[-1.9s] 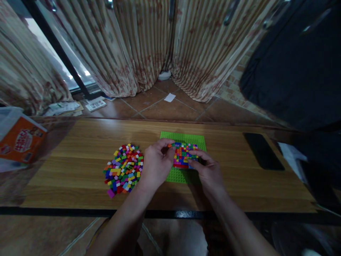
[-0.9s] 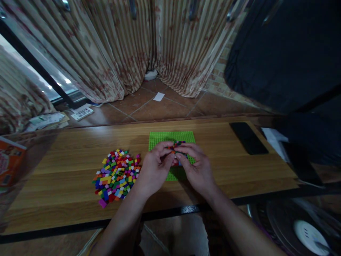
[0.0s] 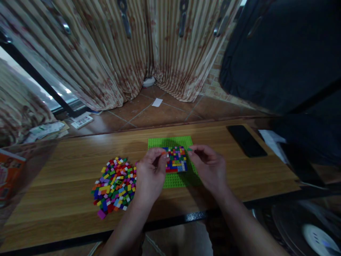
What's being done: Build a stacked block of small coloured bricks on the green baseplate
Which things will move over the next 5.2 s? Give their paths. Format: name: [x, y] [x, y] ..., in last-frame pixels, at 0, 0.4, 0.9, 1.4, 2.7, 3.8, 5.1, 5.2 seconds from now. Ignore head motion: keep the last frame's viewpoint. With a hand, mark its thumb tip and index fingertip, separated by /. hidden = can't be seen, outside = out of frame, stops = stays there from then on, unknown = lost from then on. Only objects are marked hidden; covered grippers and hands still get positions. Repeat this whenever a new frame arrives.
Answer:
small green brick: [189, 149] [187, 153] [182, 154] [182, 163] [182, 158] hidden hidden hidden
small orange brick: [164, 154] [161, 152] [160, 153] [160, 154] [160, 153] [176, 160] [185, 159] [184, 161]
small white brick: [167, 156] hidden hidden hidden [163, 154] [175, 163] [170, 157] [170, 157]
left hand: [168, 156]/[168, 155] [163, 154]/[163, 153] [163, 154]/[162, 152] [162, 154]/[162, 152] [162, 154]/[163, 152] [178, 161]/[178, 156] [172, 161]/[172, 154] [171, 161]/[171, 154]
right hand: [189, 152]/[188, 151] [191, 157]/[185, 154] [189, 159]/[181, 155] [184, 163]/[183, 162] [182, 156]/[188, 158] [183, 158]/[178, 159] [187, 161]/[186, 163] [187, 162]/[185, 163]

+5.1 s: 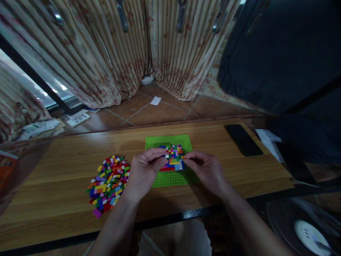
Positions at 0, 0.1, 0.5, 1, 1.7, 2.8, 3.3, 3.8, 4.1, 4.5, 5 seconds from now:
small white brick: [167, 156] [167, 156] [167, 156] [168, 157] [175, 158] [184, 154] [187, 156] [182, 159] stops
left hand: [169, 160]/[169, 153] [168, 159]/[168, 153] [167, 158]/[166, 152] [167, 161]/[168, 155] [172, 162]/[177, 159] [168, 157]/[172, 152] [165, 156]/[168, 153] [162, 155]/[165, 152] [156, 159]/[162, 160] [156, 164]/[160, 159] [159, 164]/[160, 156]
right hand: [184, 160]/[183, 161] [184, 161]/[182, 162] [179, 160]/[181, 160] [178, 160]/[181, 160] [178, 161]/[173, 156] [184, 156]/[181, 156] [187, 158]/[185, 157] [182, 160]/[181, 160] [181, 161]/[183, 158] [181, 160]/[186, 155] [178, 160]/[183, 158]

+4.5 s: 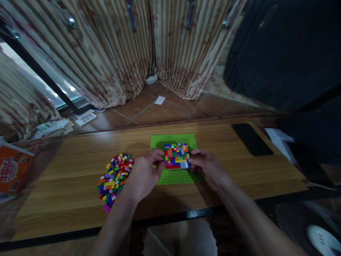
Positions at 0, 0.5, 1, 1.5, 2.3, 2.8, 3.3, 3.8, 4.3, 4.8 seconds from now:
small yellow brick: hidden hidden hidden hidden hidden hidden [149, 161] [170, 161] stops
small lilac brick: hidden hidden hidden hidden hidden hidden [144, 166] [160, 164] hidden hidden
left hand: [163, 163]/[167, 157] [166, 162]/[167, 155] [162, 161]/[164, 153] [163, 161]/[168, 163] [156, 164]/[160, 160] [123, 183]/[130, 177] [147, 166]/[150, 162] [164, 159]/[166, 160] [173, 161]/[170, 168] [172, 161]/[171, 168]
right hand: [187, 159]/[192, 154] [185, 159]/[190, 157] [184, 159]/[189, 158] [184, 154]/[188, 158] [183, 152]/[186, 154] [184, 149]/[187, 152] [175, 158]/[173, 157] [170, 165]/[167, 160] [169, 164]/[168, 161] [170, 163]/[169, 161]

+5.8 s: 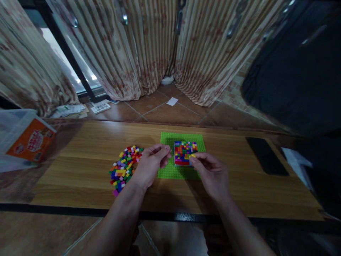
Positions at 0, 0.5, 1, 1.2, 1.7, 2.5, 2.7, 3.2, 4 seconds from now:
small yellow brick: [193, 156] [180, 161] [180, 161] [180, 161] [185, 160] [180, 157] [180, 157] [179, 157] hidden
left hand: [174, 147]/[170, 155] [181, 151]/[179, 156] [185, 154]/[182, 161] [185, 155]/[182, 162] [176, 151]/[176, 157] [170, 150]/[171, 155] [171, 151]/[172, 156] [173, 151]/[172, 156] [189, 163]/[187, 166]
right hand: [190, 159]/[191, 159] [184, 163]/[179, 159] [180, 165]/[179, 158] [182, 164]/[180, 162] [188, 161]/[188, 162] [182, 157]/[182, 158] [183, 157]/[182, 158] [183, 158]/[180, 158] [187, 162]/[177, 156]

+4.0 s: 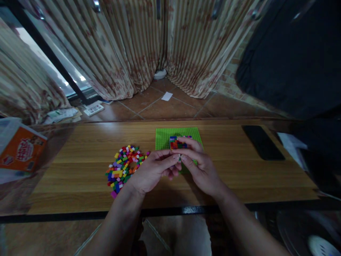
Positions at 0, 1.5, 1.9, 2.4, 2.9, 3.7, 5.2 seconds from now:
small white brick: [180, 159] [181, 152] [179, 152] [179, 151] hidden hidden hidden
left hand: [183, 158]/[182, 161] [166, 145]/[164, 152] [166, 145]/[164, 152] [171, 146]/[169, 155] [179, 149]/[176, 159] [182, 151]/[179, 159] [168, 146]/[170, 149]
right hand: [182, 157]/[171, 152] [183, 152]/[182, 153] [183, 153]/[179, 154] [183, 152]/[178, 153] [179, 157]/[175, 152] [182, 157]/[177, 154] [182, 151]/[184, 150]

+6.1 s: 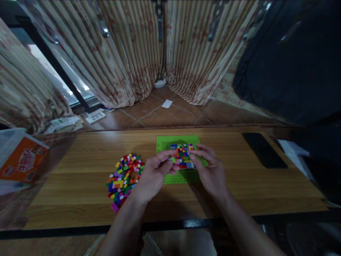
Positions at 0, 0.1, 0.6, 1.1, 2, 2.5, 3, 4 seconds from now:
small lilac brick: [173, 160] [178, 161] [182, 161] [180, 158] [169, 153] [171, 155] [172, 154] [180, 161]
small lime green brick: [169, 161] [174, 164] [186, 161] [193, 156] [186, 160] [187, 159] [186, 159] hidden
left hand: [176, 161]/[178, 154] [179, 163]/[180, 154] [182, 164]/[186, 161] [182, 160]/[183, 158] [171, 154]/[173, 150] [172, 156]/[174, 151] [175, 157]/[174, 152] [179, 164]/[183, 161]
right hand: [190, 157]/[187, 154] [190, 158]/[185, 153] [187, 164]/[182, 159] [193, 160]/[188, 152] [188, 161]/[187, 159] [187, 160]/[187, 157] [187, 160]/[187, 158] [185, 163]/[181, 161]

